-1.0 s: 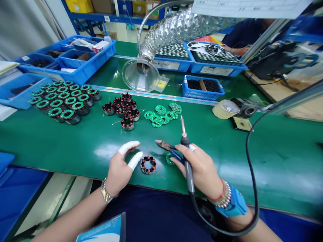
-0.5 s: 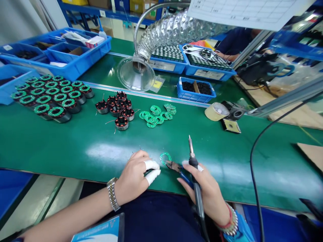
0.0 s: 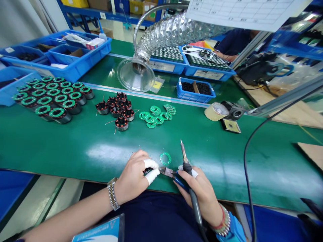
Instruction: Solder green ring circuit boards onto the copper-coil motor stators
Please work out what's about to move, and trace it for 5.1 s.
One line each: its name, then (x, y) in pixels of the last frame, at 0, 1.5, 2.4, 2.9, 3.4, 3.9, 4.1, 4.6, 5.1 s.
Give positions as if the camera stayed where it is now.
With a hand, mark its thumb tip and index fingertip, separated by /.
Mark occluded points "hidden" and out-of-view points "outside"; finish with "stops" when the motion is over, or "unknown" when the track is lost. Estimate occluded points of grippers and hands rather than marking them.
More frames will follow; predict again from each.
soldering iron: (191, 185) (174, 169) (193, 175) (209, 174) (206, 174) (206, 174) (209, 174) (205, 174) (185, 177)
blue-handled cutting pliers: (177, 178) (206, 155) stops
copper-coil motor stator: (147, 171) (141, 164) (140, 167) (143, 165) stops
left hand: (155, 170)/(159, 171) (144, 175)/(147, 155) (140, 172)/(148, 157) (142, 172)/(151, 155) (142, 172)/(150, 155) (142, 172)/(149, 155) (143, 171)/(150, 154) (142, 171)/(150, 154) (145, 173)/(148, 155)
right hand: (180, 182)/(177, 172) (165, 165)/(161, 157) (180, 166)/(176, 162) (185, 168)/(181, 166) (182, 168)/(178, 165) (183, 169)/(179, 165) (187, 167)/(183, 163) (186, 166)/(187, 158) (175, 171)/(170, 165)

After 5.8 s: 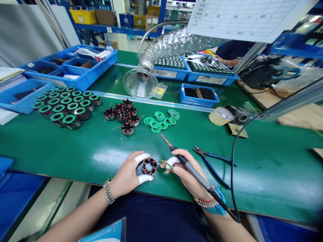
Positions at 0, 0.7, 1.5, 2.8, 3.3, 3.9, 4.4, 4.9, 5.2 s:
soldering iron: (189, 167) (165, 167) (165, 170) (165, 168) (162, 169) (162, 169) (167, 167) (160, 173) (175, 176)
green ring circuit board: (167, 166) (151, 166) stops
left hand: (151, 177)/(150, 157) (150, 175)/(151, 157) (150, 176)/(150, 158) (151, 176)/(151, 158) (149, 176)/(151, 157) (148, 175)/(150, 157) (146, 164)/(145, 165) (148, 164)/(145, 166) (147, 161)/(144, 165)
right hand: (174, 168)/(173, 153) (147, 175)/(152, 154) (149, 177)/(152, 158) (148, 177)/(149, 159) (146, 177)/(148, 156) (148, 172)/(149, 157) (151, 173)/(155, 155) (152, 171)/(146, 162) (161, 169)/(157, 166)

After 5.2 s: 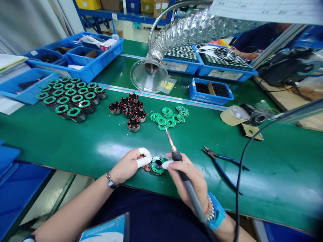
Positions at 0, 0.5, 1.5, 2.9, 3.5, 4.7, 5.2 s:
soldering iron: (186, 179) (206, 176) (189, 174) (176, 182) (202, 190) (209, 192) (176, 178)
left hand: (155, 160)/(151, 164) (153, 160)/(151, 163) (153, 159)/(150, 163) (154, 167)/(150, 169) (153, 167)/(149, 169) (150, 166)/(149, 170) (150, 166)/(149, 168)
right hand: (170, 170)/(166, 167) (184, 169)/(178, 165) (172, 168)/(168, 160) (161, 178)/(160, 166) (184, 181)/(180, 167) (189, 182)/(181, 175) (160, 176)/(160, 163)

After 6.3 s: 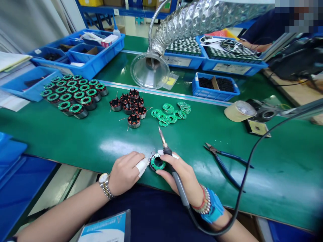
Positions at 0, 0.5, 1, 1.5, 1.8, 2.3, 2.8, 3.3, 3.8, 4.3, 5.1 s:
soldering iron: (174, 173) (174, 174) (181, 172) (180, 172) (180, 172) (179, 173) (177, 172) (179, 175) (179, 174) stops
left hand: (145, 164)/(148, 162) (145, 173)/(153, 164) (147, 162)/(151, 157) (151, 160)/(152, 163) (150, 160)/(153, 159) (149, 158)/(155, 157) (152, 164)/(147, 163) (147, 163)/(154, 159) (147, 167)/(157, 163) (152, 166)/(151, 165) (151, 165)/(151, 162)
right hand: (159, 171)/(159, 158) (160, 170)/(159, 159) (191, 181)/(190, 165) (159, 171)/(160, 155) (163, 174)/(165, 156) stops

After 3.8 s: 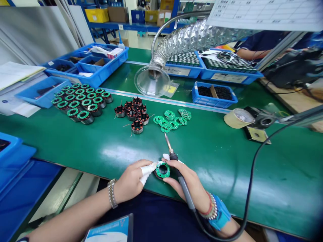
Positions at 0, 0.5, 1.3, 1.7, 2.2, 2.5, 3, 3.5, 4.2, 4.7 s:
soldering iron: (181, 179) (181, 178) (181, 177) (180, 176) (180, 175) (182, 175) (182, 176) (181, 177) (240, 145) (191, 132)
copper-coil motor stator: (161, 171) (161, 170) (161, 171) (162, 171) (162, 171) (161, 170) (162, 168) (162, 168) (94, 118) (94, 118)
green ring circuit board: (163, 169) (162, 169) (163, 170) (163, 169) (163, 170) (163, 169) (165, 167) (165, 167) (92, 116) (92, 116)
copper-coil motor stator: (137, 126) (137, 126) (137, 126) (137, 126) (137, 126) (137, 126) (137, 126) (137, 126) (137, 126) (147, 151)
left hand: (150, 172)/(160, 168) (155, 171)/(154, 170) (154, 170)/(154, 167) (156, 171)/(155, 166) (157, 171)/(155, 166) (155, 170)/(162, 158) (160, 174)/(163, 160) (166, 183)/(163, 153) (117, 122)/(115, 111) (147, 158)/(149, 153)
right hand: (165, 179)/(165, 163) (165, 178)/(165, 162) (166, 179)/(165, 162) (166, 178)/(165, 161) (166, 178)/(165, 161) (167, 176)/(168, 159) (166, 177)/(168, 160) (164, 179)/(168, 161) (229, 135)/(232, 129) (183, 131)/(181, 122)

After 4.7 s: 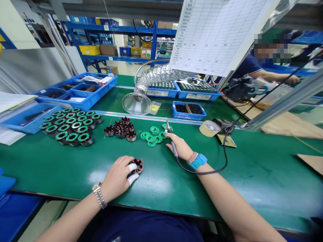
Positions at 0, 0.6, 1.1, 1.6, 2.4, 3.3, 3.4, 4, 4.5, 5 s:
soldering iron: (173, 145) (165, 137) (154, 141) (171, 162) (181, 164) (185, 158) (191, 154) (166, 136) (170, 144) (180, 145)
copper-coil motor stator: (136, 167) (140, 173) (139, 175) stops
green ring circuit board: hidden hidden hidden hidden (174, 158) (177, 154) (185, 165) stops
green ring circuit board: hidden hidden hidden hidden (172, 156) (176, 152) (182, 148) (184, 149) (185, 150) hidden
green ring circuit board: hidden hidden hidden hidden hidden hidden (164, 135) (162, 135) (164, 143) (165, 147)
green ring circuit board: hidden hidden hidden hidden hidden hidden hidden hidden (166, 142) (175, 143)
left hand: (136, 173)/(138, 168) (139, 181)/(143, 174) (140, 185)/(143, 176) (128, 189)/(126, 174) (141, 185)/(141, 166) stops
right hand: (167, 144)/(164, 136) (158, 139)/(157, 131) (154, 139)/(147, 135) (170, 156)/(163, 153) (173, 162)/(172, 153) (177, 155)/(177, 148) (183, 153)/(183, 146) (166, 140)/(160, 131) (163, 147)/(163, 137) (172, 146)/(173, 136)

